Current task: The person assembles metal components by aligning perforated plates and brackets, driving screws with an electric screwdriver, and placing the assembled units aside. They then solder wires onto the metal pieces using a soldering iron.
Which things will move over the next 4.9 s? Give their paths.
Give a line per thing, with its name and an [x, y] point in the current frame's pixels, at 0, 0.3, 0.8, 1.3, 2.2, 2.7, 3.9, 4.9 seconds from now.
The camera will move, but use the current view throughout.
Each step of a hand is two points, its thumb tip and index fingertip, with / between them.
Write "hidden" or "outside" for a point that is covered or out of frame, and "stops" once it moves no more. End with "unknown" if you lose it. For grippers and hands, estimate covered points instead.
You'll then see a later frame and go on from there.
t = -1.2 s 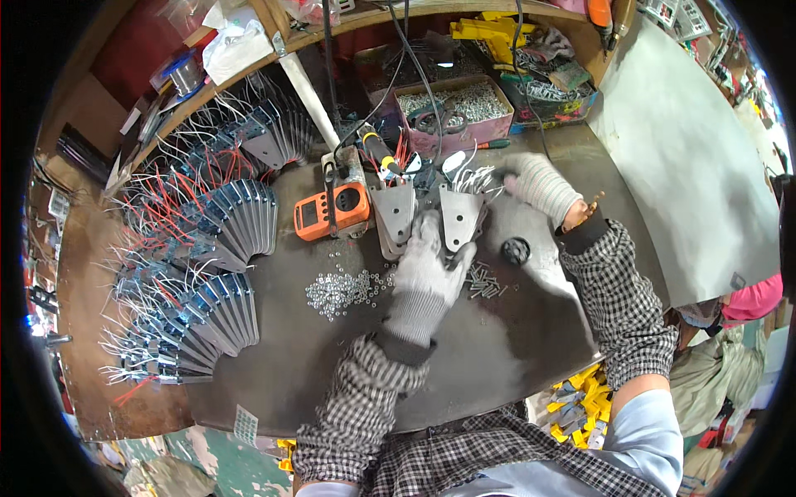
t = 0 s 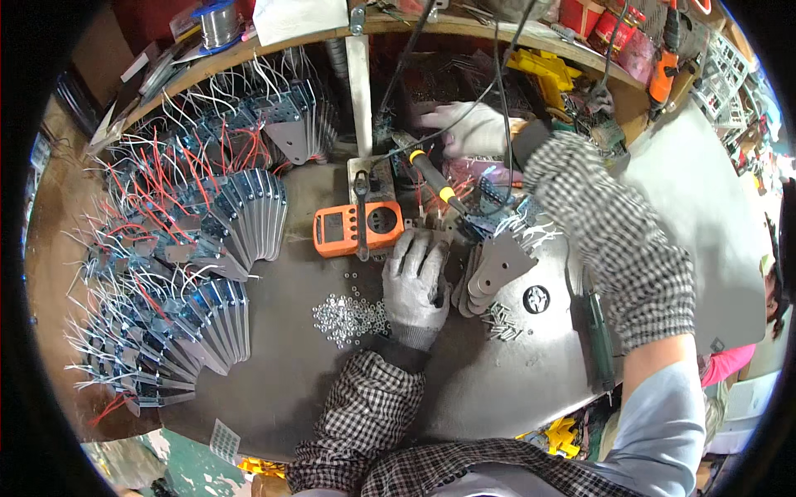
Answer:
left hand: [435, 276]/[436, 244] [438, 281]/[443, 244] [420, 287]/[423, 252] [436, 274]/[438, 243] [432, 275]/[435, 247] [438, 274]/[443, 245] stops
right hand: [444, 148]/[420, 123] [433, 153]/[403, 128] [377, 128]/[376, 129] [508, 147]/[495, 135] [443, 154]/[430, 147] [446, 165]/[437, 155] [438, 166]/[428, 145] [457, 186]/[448, 180]

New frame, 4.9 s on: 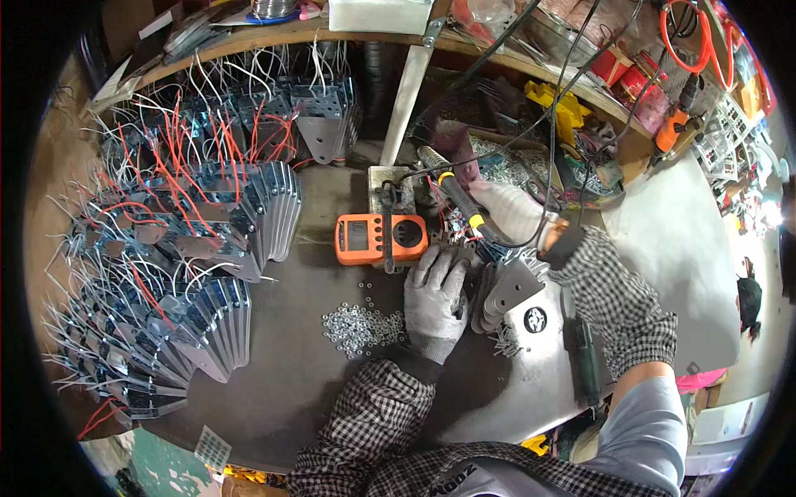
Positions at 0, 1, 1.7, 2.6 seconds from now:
small blue perforated metal bracket: hidden hidden [522, 128] [430, 400]
gray triangular metal plate with white wires: [512, 286] [512, 286] [520, 282] [426, 418]
left hand: [457, 290]/[462, 264] [471, 295]/[472, 266] [507, 306]/[508, 263] [430, 403]/[439, 384]
right hand: [478, 207]/[468, 200] [527, 183]/[518, 177] [537, 137]/[536, 130] [511, 361]/[515, 352]

